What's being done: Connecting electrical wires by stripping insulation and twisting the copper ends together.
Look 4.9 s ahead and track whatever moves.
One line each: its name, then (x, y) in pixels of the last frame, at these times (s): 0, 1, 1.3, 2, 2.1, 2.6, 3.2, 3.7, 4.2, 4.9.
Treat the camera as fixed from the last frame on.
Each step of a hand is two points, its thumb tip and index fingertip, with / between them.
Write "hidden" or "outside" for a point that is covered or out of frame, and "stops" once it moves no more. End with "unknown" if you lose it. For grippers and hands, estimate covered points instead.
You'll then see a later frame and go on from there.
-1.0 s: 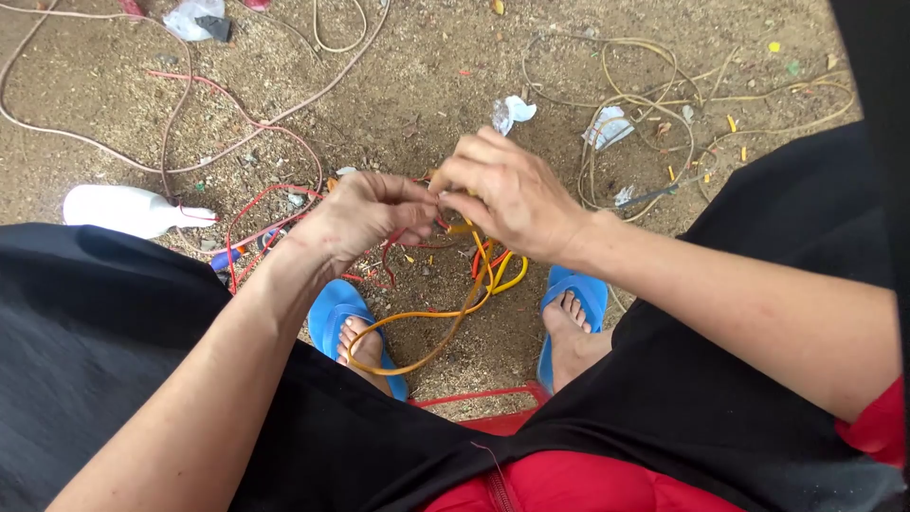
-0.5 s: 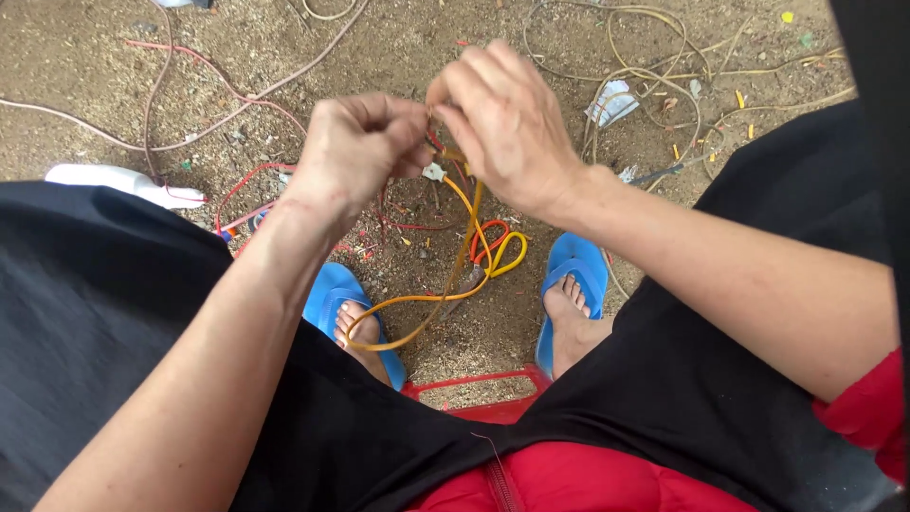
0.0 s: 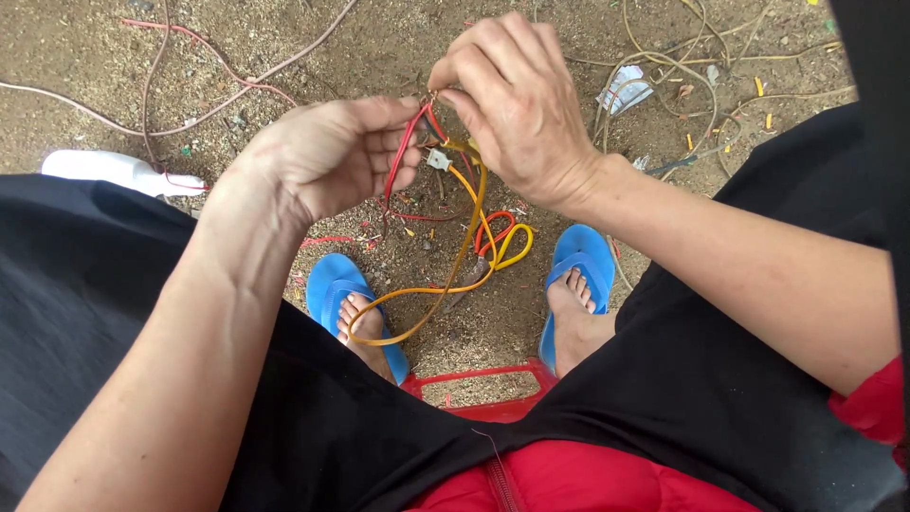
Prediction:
yellow cable with white plug: (461, 259) (459, 254) (460, 257) (470, 263) (469, 264) (466, 264) (467, 280) (462, 284) stops
thin red wire: (394, 171) (386, 211) (386, 210) (403, 202) (400, 202) (400, 230) (403, 244) (401, 242) (403, 247) (414, 235)
left hand: (419, 108)/(413, 121) (428, 140)/(424, 116) (425, 127)/(421, 123) (434, 145)/(428, 125) (436, 142)/(428, 126) (442, 165)/(411, 127) (463, 194)/(439, 146) (449, 191)/(415, 159) (457, 181)/(413, 140) (461, 178)/(432, 148)
right hand: (441, 96)/(444, 84) (434, 115)/(444, 117) (435, 124)/(436, 117) (455, 125)/(456, 123) (455, 122)/(456, 125) (465, 139)/(472, 159) (469, 186)/(485, 189) (459, 182)/(459, 187) (465, 180)/(469, 185) (478, 171)/(470, 167)

